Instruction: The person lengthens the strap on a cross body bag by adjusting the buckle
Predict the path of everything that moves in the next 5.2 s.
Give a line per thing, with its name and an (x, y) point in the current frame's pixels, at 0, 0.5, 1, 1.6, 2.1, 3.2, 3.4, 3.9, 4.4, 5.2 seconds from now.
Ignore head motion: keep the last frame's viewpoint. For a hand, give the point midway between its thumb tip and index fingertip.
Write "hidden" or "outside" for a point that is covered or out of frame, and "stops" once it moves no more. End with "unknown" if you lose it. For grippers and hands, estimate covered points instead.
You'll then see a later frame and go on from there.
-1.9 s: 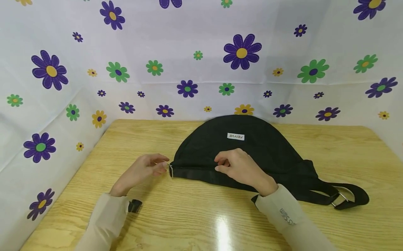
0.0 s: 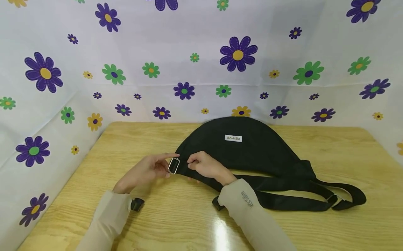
left hand: (176, 165) (180, 164) (181, 163) (181, 161) (181, 160) (183, 163) (183, 162) (182, 161) (183, 164) (184, 166)
right hand: (189, 165) (190, 165) (188, 166) (183, 162) (185, 162) (185, 167) (187, 167) (196, 170) (190, 169) (191, 167)

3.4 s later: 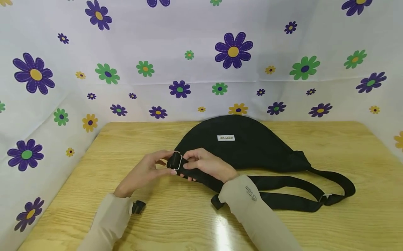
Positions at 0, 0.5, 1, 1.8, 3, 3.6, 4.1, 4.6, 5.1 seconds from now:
right hand: (184, 166) (193, 169) (187, 168) (189, 166) (186, 166) (184, 162) (182, 160) (177, 161) (177, 161)

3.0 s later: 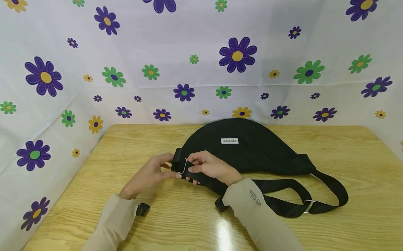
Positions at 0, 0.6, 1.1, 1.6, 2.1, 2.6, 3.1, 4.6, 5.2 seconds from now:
left hand: (184, 168) (185, 168) (183, 166) (181, 166) (181, 166) (182, 165) (179, 165) (185, 162) (207, 162)
right hand: (189, 169) (187, 164) (186, 163) (181, 163) (180, 163) (182, 164) (193, 163) (214, 165) (214, 164)

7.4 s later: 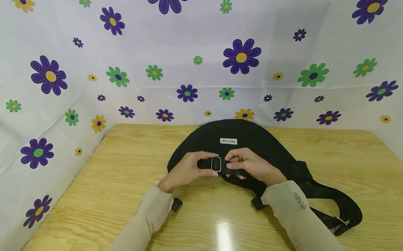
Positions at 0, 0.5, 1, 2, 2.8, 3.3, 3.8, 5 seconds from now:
right hand: (226, 165) (223, 164) (234, 169) (229, 166) (224, 166) (226, 162) (228, 164) (223, 157)

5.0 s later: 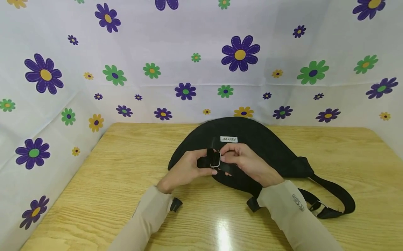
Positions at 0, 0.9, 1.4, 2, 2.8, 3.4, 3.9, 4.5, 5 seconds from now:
left hand: (219, 163) (213, 160) (213, 162) (213, 162) (211, 163) (205, 162) (202, 162) (197, 162) (196, 164)
right hand: (221, 156) (213, 158) (214, 159) (216, 158) (226, 160) (232, 162) (237, 162) (243, 163) (246, 165)

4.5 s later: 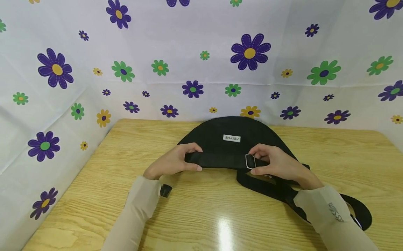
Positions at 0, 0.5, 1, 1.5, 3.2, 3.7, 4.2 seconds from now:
left hand: (203, 160) (202, 162) (202, 164) (195, 170) (177, 180) (174, 176) unknown
right hand: (250, 163) (252, 165) (250, 171) (271, 180) (344, 180) unknown

